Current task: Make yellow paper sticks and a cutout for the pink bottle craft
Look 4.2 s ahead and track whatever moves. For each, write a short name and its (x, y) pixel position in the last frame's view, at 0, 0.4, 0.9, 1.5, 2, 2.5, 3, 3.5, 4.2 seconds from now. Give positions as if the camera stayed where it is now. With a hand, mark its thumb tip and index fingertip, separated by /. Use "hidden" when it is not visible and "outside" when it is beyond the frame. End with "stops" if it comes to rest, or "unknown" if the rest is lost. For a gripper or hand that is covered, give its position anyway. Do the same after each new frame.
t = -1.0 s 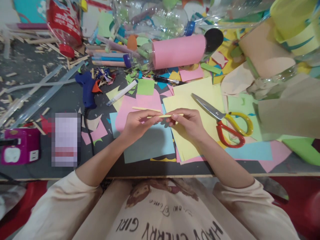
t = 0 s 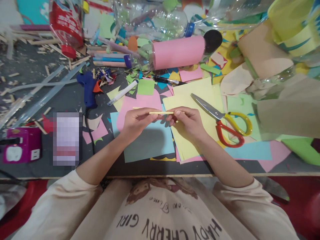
thin rolled yellow paper stick: (165, 113) (166, 113) (166, 113) (163, 114) (161, 116) (157, 118) (150, 102) (148, 106) (148, 110)
left hand: (159, 114)/(161, 113) (160, 115)/(161, 110) (157, 112)/(157, 110) (159, 116)/(161, 115) (160, 116)/(162, 116) (162, 118)/(161, 117) (148, 104)/(149, 100) (143, 99)/(142, 99) (143, 99)/(137, 93)
right hand: (173, 112)/(168, 114) (175, 109)/(171, 119) (176, 109)/(170, 120) (167, 116)/(166, 115) (168, 114)/(167, 122) (166, 117)/(165, 120) (177, 105)/(176, 99) (176, 109)/(178, 95) (184, 106)/(189, 115)

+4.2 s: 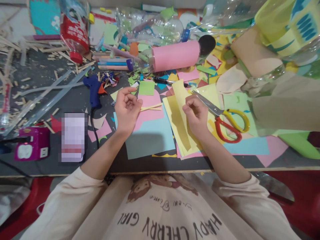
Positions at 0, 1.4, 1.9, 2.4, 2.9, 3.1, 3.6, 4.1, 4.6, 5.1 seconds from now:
thin rolled yellow paper stick: (149, 107) hidden (140, 96) stops
yellow paper sheet: (186, 113) (171, 114) (168, 116) (163, 122) (163, 127) (162, 129) (159, 129) stops
left hand: (144, 98)/(139, 93) (150, 112)/(155, 101) (139, 98)/(141, 90) (152, 107)/(150, 100) (157, 112)/(155, 103) (157, 112)/(156, 104) (154, 110)/(156, 111) (145, 105)/(155, 107) (155, 109)/(154, 107) (154, 109)/(153, 105)
right hand: (182, 104)/(187, 112) (174, 108)/(177, 91) (178, 109)/(177, 98) (173, 111)/(172, 106) (170, 110)/(166, 105) (169, 112)/(163, 107) (176, 109)/(167, 110) (167, 112)/(166, 107) stops

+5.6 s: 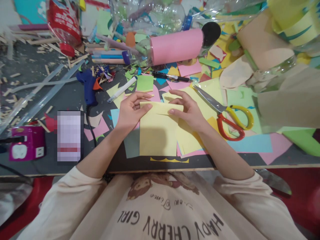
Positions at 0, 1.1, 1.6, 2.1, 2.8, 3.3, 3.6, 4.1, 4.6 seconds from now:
yellow paper sheet: (159, 129) (162, 127) (163, 127) (163, 127) (161, 125) (160, 132) (159, 139) (158, 140) (156, 129)
left hand: (154, 106)/(150, 100) (156, 109)/(154, 99) (157, 110)/(154, 96) (159, 109)/(154, 97) (156, 107)/(153, 97) (161, 115)/(158, 95) (166, 123)/(164, 100) (166, 123)/(165, 100) (157, 111)/(154, 88)
right hand: (167, 111)/(167, 95) (168, 109)/(169, 103) (169, 109)/(169, 102) (168, 109)/(169, 102) (169, 108)/(172, 94) (174, 109)/(169, 111) (167, 116)/(161, 118) (167, 113)/(162, 120) (175, 106)/(174, 114)

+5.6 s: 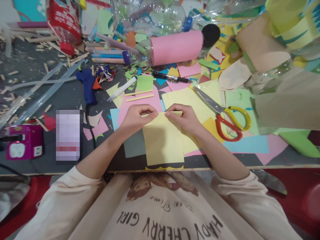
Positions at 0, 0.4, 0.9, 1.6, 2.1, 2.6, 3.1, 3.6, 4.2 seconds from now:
yellow paper sheet: (163, 138) (164, 131) (161, 125) (162, 121) (164, 123) (170, 129) (154, 85) (140, 96) (163, 81)
left hand: (157, 113)/(156, 117) (150, 106)/(147, 109) (143, 100)/(141, 104) (143, 98)/(140, 104) (146, 102)/(146, 103) (151, 108)/(154, 111) (121, 80)/(128, 80) (137, 113)/(132, 113) (156, 104)/(158, 101)
right hand: (165, 114)/(167, 118) (172, 106)/(175, 110) (178, 102)/(179, 108) (171, 108)/(171, 94) (172, 108)/(171, 96) (173, 103)/(171, 99) (203, 98)/(202, 84) (225, 129)/(224, 120) (224, 125)/(221, 108)

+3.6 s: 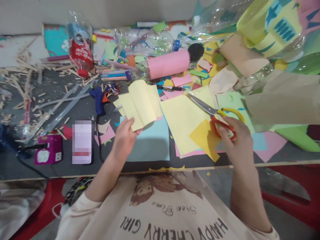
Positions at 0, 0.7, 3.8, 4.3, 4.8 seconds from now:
yellow paper sheet: (142, 105) (158, 93) (159, 102) (158, 103) (160, 106)
scissors with red and yellow handles: (214, 114) (215, 113) (175, 148) (175, 149) (172, 148)
left hand: (139, 119)/(135, 120) (154, 111)/(155, 108) (146, 114)/(150, 124) (147, 115)/(148, 117) (151, 120)/(152, 115)
right hand: (220, 129)/(218, 121) (221, 126)/(216, 110) (176, 156)/(175, 161) (175, 159)/(170, 160) (178, 157)/(173, 165)

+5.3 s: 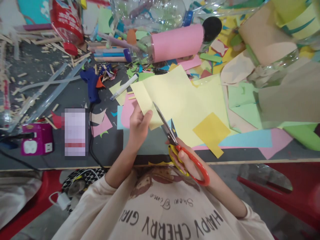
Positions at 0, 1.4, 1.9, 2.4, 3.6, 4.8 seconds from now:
yellow paper sheet: (164, 95) (176, 108) (177, 108) (189, 109) stops
scissors with red and yellow handles: (174, 141) hidden hidden (179, 143) (174, 144) (222, 131)
yellow paper strip: hidden hidden hidden (162, 123) (156, 127) (143, 115)
left hand: (153, 109)/(152, 101) (157, 113)/(157, 105) (156, 113)/(153, 99) (162, 116)/(158, 103) (154, 110)/(155, 115) (142, 102)/(133, 104)

